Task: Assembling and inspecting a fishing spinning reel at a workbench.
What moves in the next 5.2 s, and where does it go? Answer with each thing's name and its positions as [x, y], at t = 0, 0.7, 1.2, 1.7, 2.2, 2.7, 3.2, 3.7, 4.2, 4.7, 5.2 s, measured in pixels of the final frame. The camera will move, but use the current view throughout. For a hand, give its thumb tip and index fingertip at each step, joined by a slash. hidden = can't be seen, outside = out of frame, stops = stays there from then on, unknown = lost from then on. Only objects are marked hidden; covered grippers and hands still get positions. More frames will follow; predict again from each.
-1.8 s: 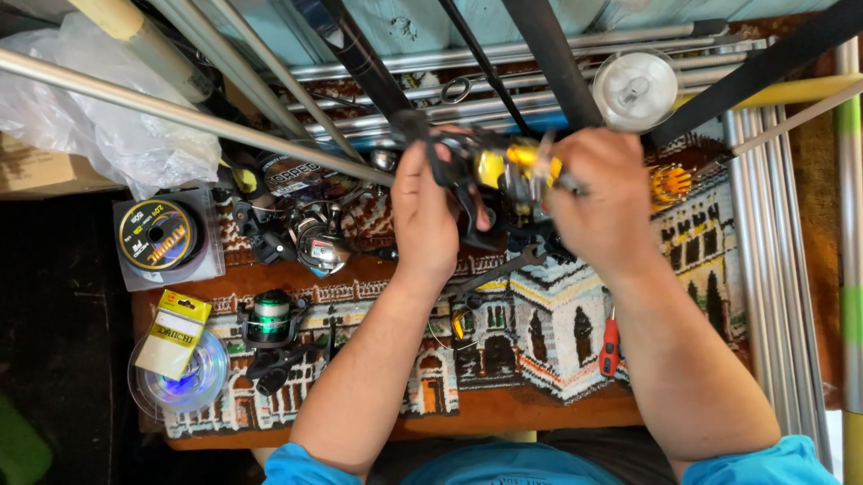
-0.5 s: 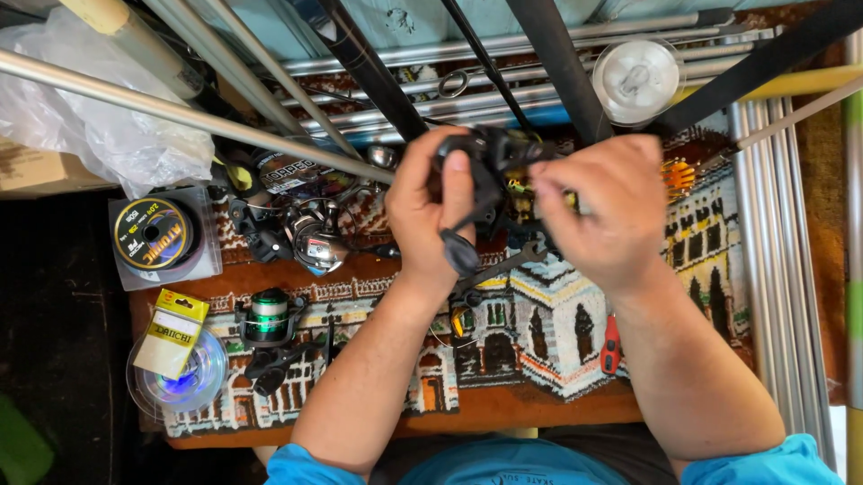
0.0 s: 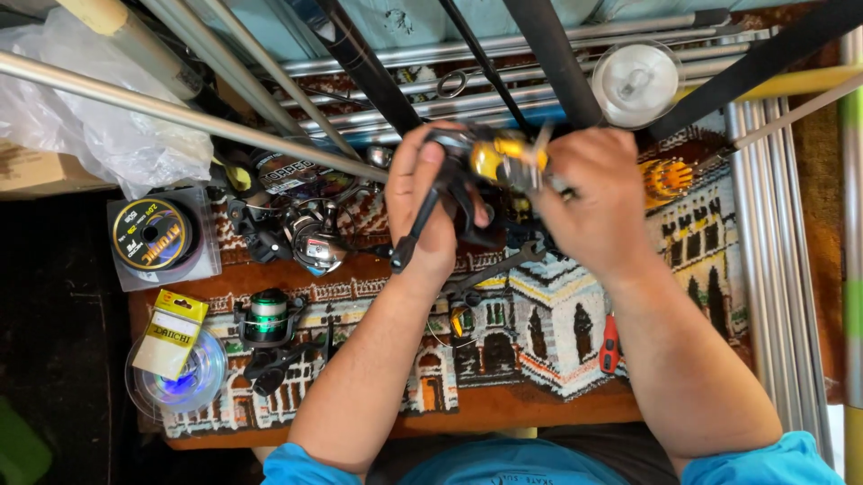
black and gold spinning reel: [488, 159] [529, 183] [478, 138] [518, 174] [473, 141] [514, 166] [490, 156] [483, 149] [488, 149] [499, 157] [475, 140]
left hand: [429, 147]/[452, 123] [482, 161]/[504, 148] [430, 151]/[438, 129] [466, 158]/[486, 144] [412, 149]/[429, 141] [463, 156]/[476, 141] [445, 157]/[458, 170] [437, 160]/[459, 161] [437, 161]/[454, 145] [439, 150]/[462, 138] [412, 147]/[438, 119]
right hand: [527, 167]/[532, 178] [563, 128]/[567, 130] [519, 185]/[525, 190] [568, 133]/[574, 136] [505, 180]/[513, 193] [572, 130]/[581, 140] [562, 142]/[553, 133] [532, 170]/[543, 185] [528, 186]/[542, 190] [564, 137]/[548, 132] [514, 173]/[528, 187]

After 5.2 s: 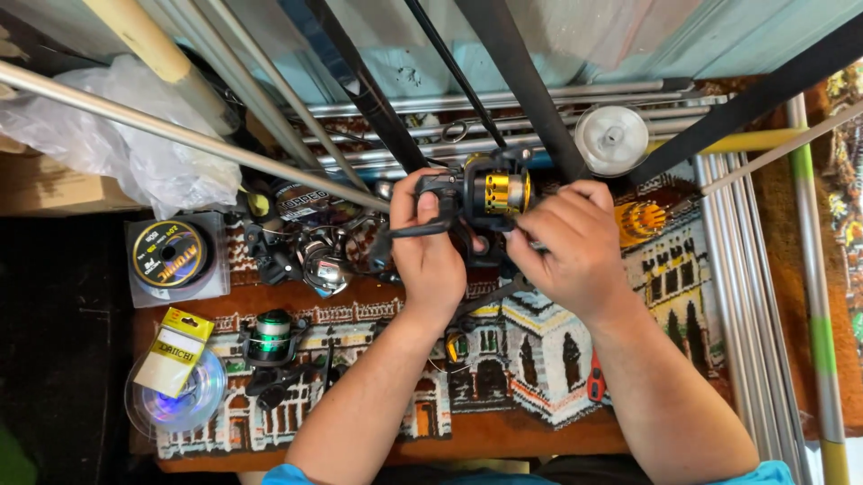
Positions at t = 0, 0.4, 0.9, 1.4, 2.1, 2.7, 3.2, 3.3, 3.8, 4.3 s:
black and gold spinning reel: [475, 193] [493, 201] [477, 204] [500, 210] [477, 198] [509, 216] [480, 198] [482, 193] [489, 208] [486, 194]
left hand: [420, 197]/[443, 175] [449, 199]/[470, 185] [429, 194]/[452, 176] [457, 203]/[473, 184] [422, 198]/[438, 178] [457, 200]/[478, 188] [420, 197]/[440, 178] [428, 198]/[444, 177] [435, 194]/[458, 188] [433, 201]/[447, 179]
right hand: [508, 222]/[521, 234] [558, 203]/[550, 214] [529, 206]/[522, 189] [569, 203]/[563, 212] [509, 233]/[519, 236] [568, 192]/[555, 189] [509, 230]/[517, 236] [522, 233]/[521, 238] [546, 198]/[539, 192] [534, 228]/[536, 231]

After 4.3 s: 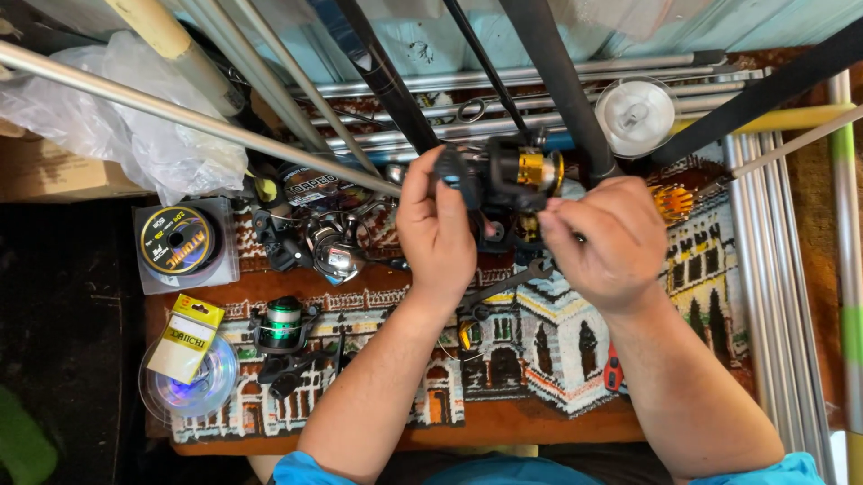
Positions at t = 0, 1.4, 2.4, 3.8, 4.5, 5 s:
black and gold spinning reel: [499, 172] [518, 196] [523, 197] [526, 196] [516, 190] [484, 171]
left hand: [443, 180]/[457, 155] [462, 179]/[482, 163] [471, 187]/[485, 169] [482, 180]/[496, 167] [470, 178]/[481, 172] [429, 171]/[441, 156]
right hand: [550, 209]/[551, 212] [586, 164]/[571, 161] [596, 171]/[577, 166] [612, 155]/[604, 155] [576, 176]/[576, 161] [540, 208]/[541, 211]

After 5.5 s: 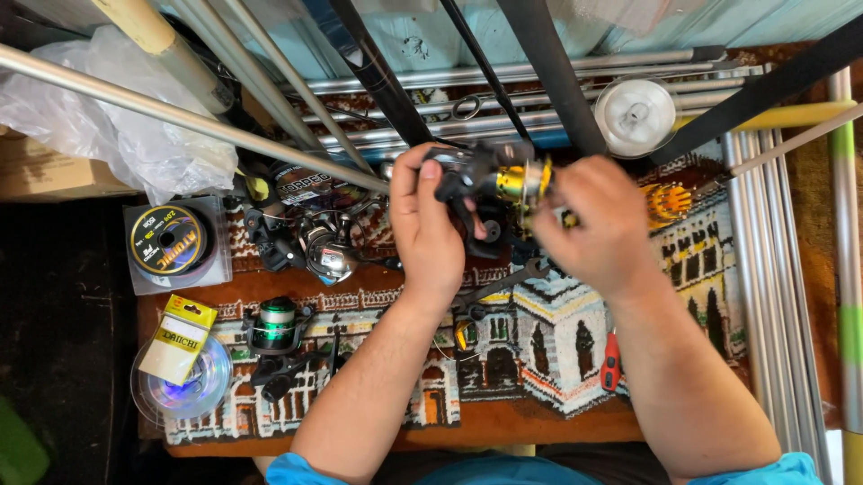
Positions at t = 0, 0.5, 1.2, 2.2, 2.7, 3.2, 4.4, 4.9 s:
black and gold spinning reel: [489, 178] [523, 189] [503, 185] [489, 175] [481, 172] [493, 179] [482, 173] [529, 197]
left hand: [422, 172]/[443, 155] [460, 173]/[478, 161] [439, 169]/[461, 155] [445, 171]/[453, 153] [418, 171]/[434, 157] [427, 169]/[446, 155] [424, 164]/[448, 154] [475, 180]/[486, 170]
right hand: [543, 195]/[538, 194] [579, 157]/[574, 158] [560, 178]/[554, 177] [559, 206]/[567, 208] [517, 213]/[528, 211] [552, 189]/[558, 195] [528, 200]/[532, 210] [610, 156]/[618, 167]

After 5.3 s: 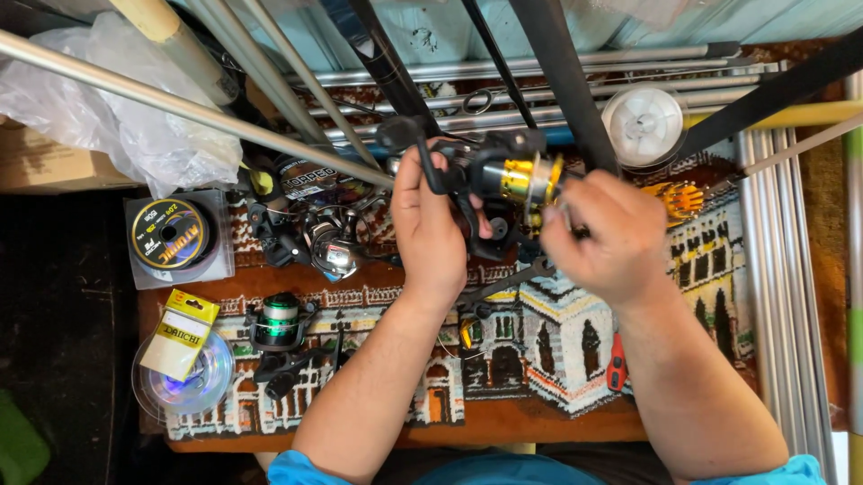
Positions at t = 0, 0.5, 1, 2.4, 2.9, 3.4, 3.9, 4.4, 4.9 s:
black and gold spinning reel: [492, 174] [533, 192] [498, 174] [475, 172] [532, 199] [500, 174] [495, 187] [519, 187] [480, 175]
left hand: [437, 163]/[449, 152] [478, 183]/[492, 168] [442, 165]/[458, 148] [421, 167]/[437, 156] [474, 183]/[489, 169] [437, 171]/[450, 150] [427, 166]/[458, 174] [469, 183]/[479, 164] [419, 168]/[443, 152]
right hand: [551, 204]/[559, 214] [599, 172]/[619, 162] [564, 211]/[567, 208] [522, 211]/[533, 199] [600, 174]/[610, 166] [547, 217]/[549, 213] [563, 198]/[555, 193] [604, 187]/[604, 209] [528, 226]/[528, 220]

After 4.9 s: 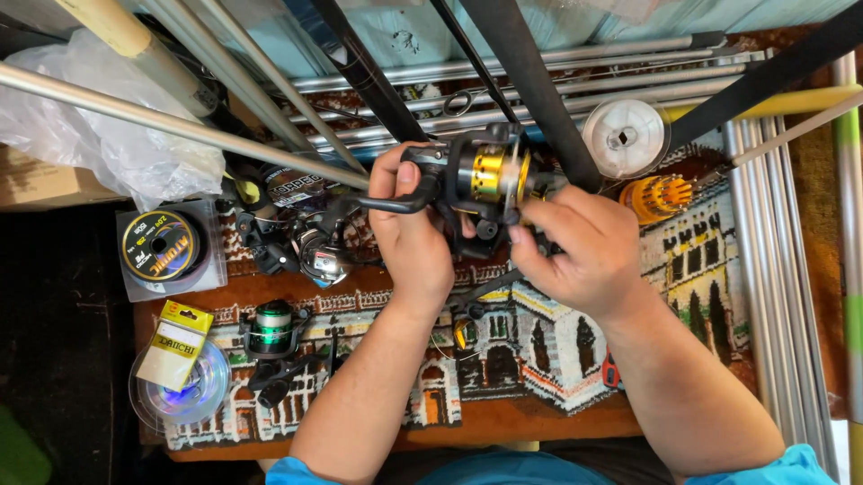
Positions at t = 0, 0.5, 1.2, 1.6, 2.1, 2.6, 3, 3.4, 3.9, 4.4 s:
black and gold spinning reel: [467, 174] [488, 188] [491, 187] [477, 181] [475, 179] [453, 170] [446, 166] [457, 166] [461, 173] [466, 218]
clear white fishing line spool: [624, 137] [624, 137] [624, 137] [624, 137] [624, 137] [624, 137] [627, 135] [621, 136] [622, 129] [545, 337]
left hand: [405, 169]/[428, 152] [436, 177]/[451, 164] [436, 173]/[448, 157] [417, 173]/[437, 153] [412, 179]/[431, 155] [383, 177]/[405, 158] [388, 174]/[405, 156] [399, 171]/[414, 156] [401, 176]/[416, 163] [408, 221]/[423, 201]
right hand: [517, 224]/[517, 218] [561, 192]/[553, 202] [563, 183]/[568, 171] [541, 193]/[539, 175] [521, 197]/[540, 205] [549, 181]/[561, 171] [607, 160]/[608, 134] [609, 186]/[608, 139] [610, 179]/[610, 143] [540, 350]/[538, 328]

